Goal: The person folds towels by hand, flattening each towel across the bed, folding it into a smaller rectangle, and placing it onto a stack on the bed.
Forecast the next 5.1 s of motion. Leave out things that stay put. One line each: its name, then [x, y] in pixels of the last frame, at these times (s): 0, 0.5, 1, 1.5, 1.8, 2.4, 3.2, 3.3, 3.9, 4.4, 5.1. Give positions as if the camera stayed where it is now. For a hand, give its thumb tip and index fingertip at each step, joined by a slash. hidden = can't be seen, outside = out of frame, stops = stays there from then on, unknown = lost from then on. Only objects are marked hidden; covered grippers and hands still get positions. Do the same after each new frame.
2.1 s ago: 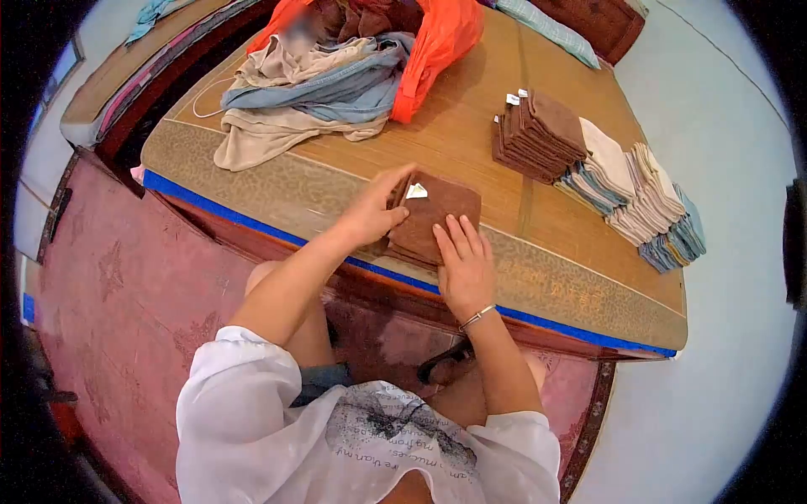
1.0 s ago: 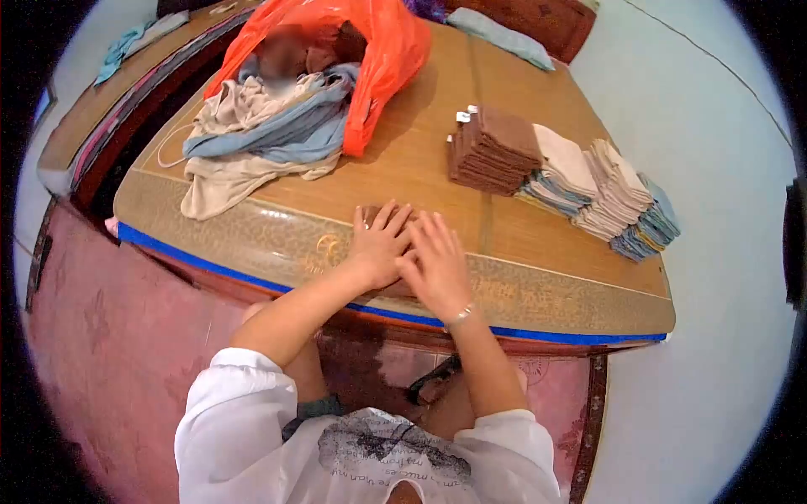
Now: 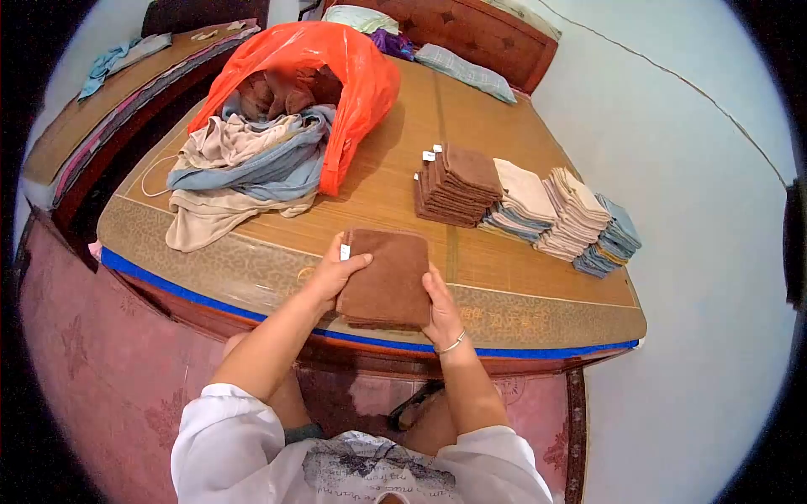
folded brown towel: [385, 277] [411, 266] [495, 123] [473, 154] [463, 156] [466, 149] [471, 154] [468, 155] [477, 163] stops
left hand: [370, 257]/[363, 235] [374, 256]/[361, 231] [385, 278]/[376, 250] [385, 287]/[381, 257] [389, 290]/[386, 260] [390, 291]/[391, 271] [392, 293]/[393, 278] stops
right hand: [428, 273]/[417, 258] [425, 283]/[424, 262] [506, 139]/[504, 134] [486, 175]/[499, 165] [473, 181]/[472, 146] [487, 159]/[482, 142] [487, 152]/[485, 145] [478, 142]/[484, 136] [363, 174]/[358, 171] [160, 461]/[148, 487] [280, 495]/outside

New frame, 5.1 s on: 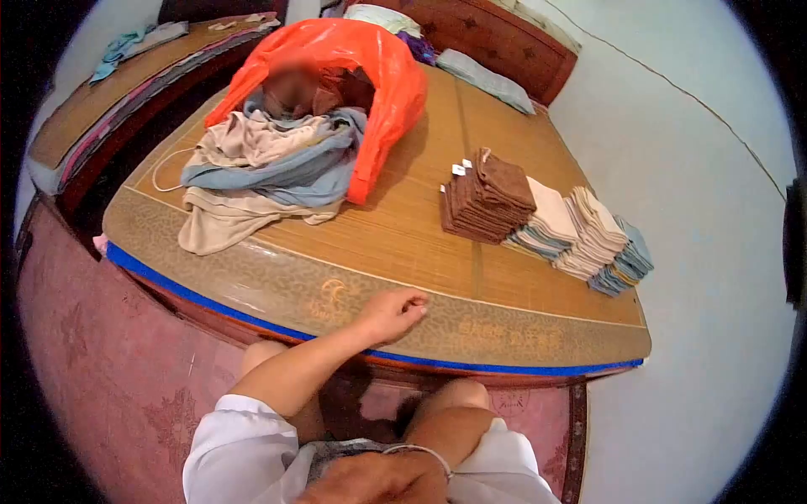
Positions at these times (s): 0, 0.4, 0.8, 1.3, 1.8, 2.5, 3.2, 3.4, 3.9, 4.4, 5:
blue towel with lettering: [285, 170] [285, 170] [279, 164] [302, 150] [299, 94] [399, 279] [360, 295] [360, 295] [402, 306] [422, 305] [455, 301]
left hand: [423, 310]/[422, 296] [410, 284]/[412, 268] [358, 137]/[353, 123] [326, 74]/[318, 77] outside [482, 370]/[494, 352] [340, 201]/[331, 181] [332, 200]/[312, 178] [294, 172]/[283, 161] [314, 271]/[313, 254] [290, 287]/[290, 276]
right hand: outside [438, 392]/[400, 401] [394, 323]/[378, 319] [386, 329]/[371, 322] [378, 330]/[364, 324] [530, 271]/[522, 250] [414, 333]/[418, 304] [453, 320]/[455, 295] [546, 317]/[555, 306] [486, 348]/[503, 320] [566, 346]/[566, 345]

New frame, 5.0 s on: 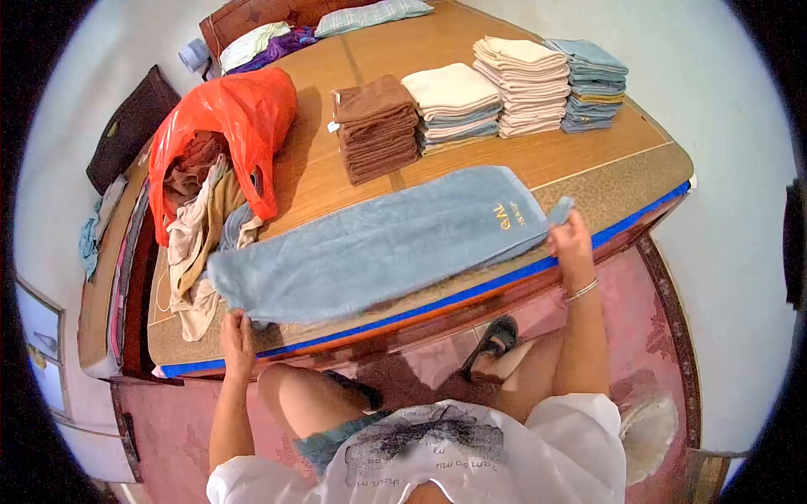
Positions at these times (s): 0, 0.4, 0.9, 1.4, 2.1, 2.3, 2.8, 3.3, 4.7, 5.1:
blue towel with lettering: [385, 248] [455, 289] [380, 278] [394, 268] stops
left hand: [247, 321]/[244, 313] [244, 352]/[238, 334] [210, 284]/[207, 277] [285, 266]/[269, 244] [283, 254]/[267, 230] [300, 251]/[285, 224] [295, 267]/[275, 240] [325, 298]/[308, 266] [267, 290]/[249, 267] [289, 253]/[272, 235]
right hand: [550, 225]/[550, 223] [663, 237]/[656, 236] [563, 149]/[563, 147] [493, 191]/[497, 164] [502, 187]/[517, 160] [450, 191]/[460, 161] [447, 200]/[457, 167] [377, 325]/[366, 283] [494, 222]/[504, 193] [454, 202]/[461, 177]

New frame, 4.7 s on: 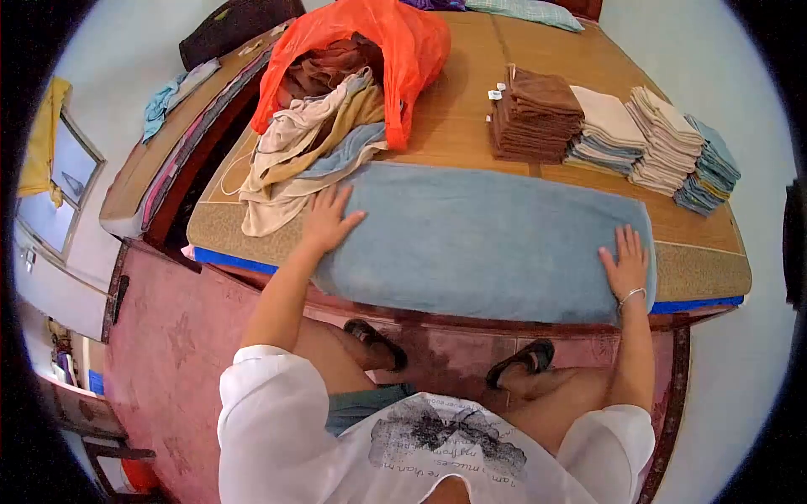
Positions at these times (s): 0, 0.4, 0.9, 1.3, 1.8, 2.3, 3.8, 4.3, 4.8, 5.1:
blue towel with lettering: [482, 242] [482, 242] [482, 242] [482, 242] [482, 242] [501, 252] [499, 257] [483, 278] [493, 259] [492, 250]
left hand: [365, 217]/[354, 186] [406, 192]/[395, 166] [376, 218]/[360, 186] [400, 210]/[388, 179] [399, 193]/[387, 163] [312, 251]/[314, 247] [298, 289]/[299, 283] [262, 308]/[266, 286] [313, 204]/[313, 203] [333, 198]/[329, 195]
right hand: [600, 251]/[617, 230] [577, 218]/[589, 198] [582, 227]/[599, 203] [553, 222]/[570, 193] [615, 219]/[635, 201] [639, 325]/[643, 323] [652, 344]/[651, 334] [669, 369]/[676, 355] [670, 260]/[673, 253] [638, 241]/[643, 235]

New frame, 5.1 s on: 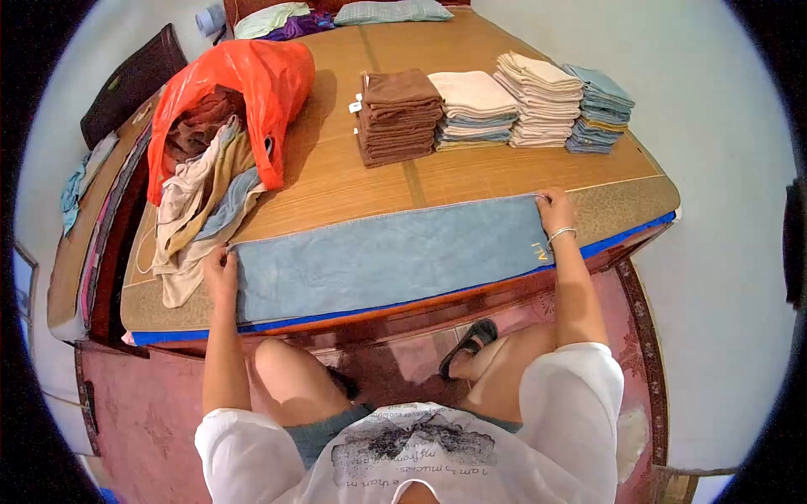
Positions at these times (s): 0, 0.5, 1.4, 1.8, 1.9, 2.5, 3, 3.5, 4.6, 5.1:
blue towel with lettering: [393, 255] [393, 257] [391, 260] [391, 260] [390, 256] [403, 268] [393, 272] [373, 272] [372, 257] [369, 253]
left hand: [230, 251]/[227, 249] [233, 246]/[233, 253] [234, 248]/[229, 252] [235, 251]/[228, 248] [234, 253]/[228, 243] [215, 297]/[217, 290] [203, 307]/[200, 294] [170, 295]/[172, 287] [215, 256]/[205, 251] [358, 287]/[347, 248]
right hand: [537, 199]/[541, 192] [539, 200]/[548, 190] [546, 198]/[551, 193] [549, 196]/[553, 191] [552, 194]/[556, 188] [593, 195]/[592, 187] [606, 193]/[606, 186] [594, 192]/[596, 185] [518, 181]/[524, 176] [373, 290]/[369, 252]

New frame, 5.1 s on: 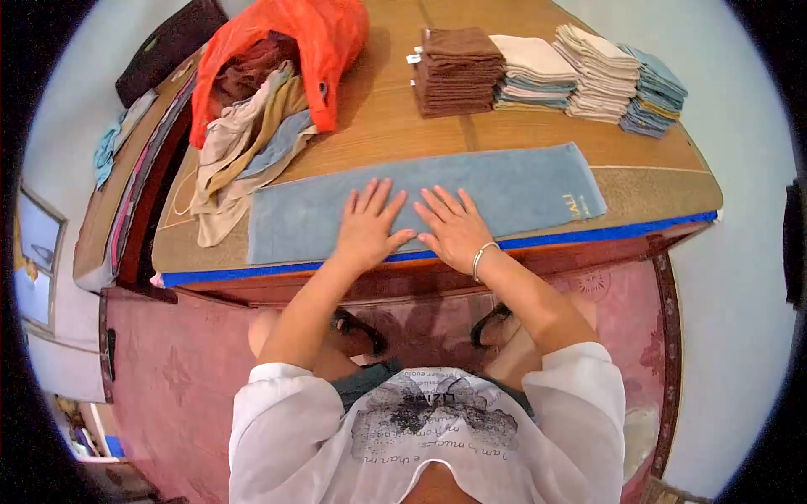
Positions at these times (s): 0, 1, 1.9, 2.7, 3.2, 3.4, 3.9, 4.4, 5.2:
left hand: [406, 233]/[400, 193] [348, 215]/[336, 181] [250, 209]/[239, 198] [332, 214]/[311, 185] [437, 240]/[424, 187] stops
right hand: [422, 238]/[421, 198] [515, 179]/[526, 153] [510, 181]/[516, 154] [505, 181]/[515, 151] [461, 223]/[464, 186] [526, 201]/[539, 170] [485, 202]/[494, 167] [550, 168]/[570, 146] [512, 191]/[523, 163]

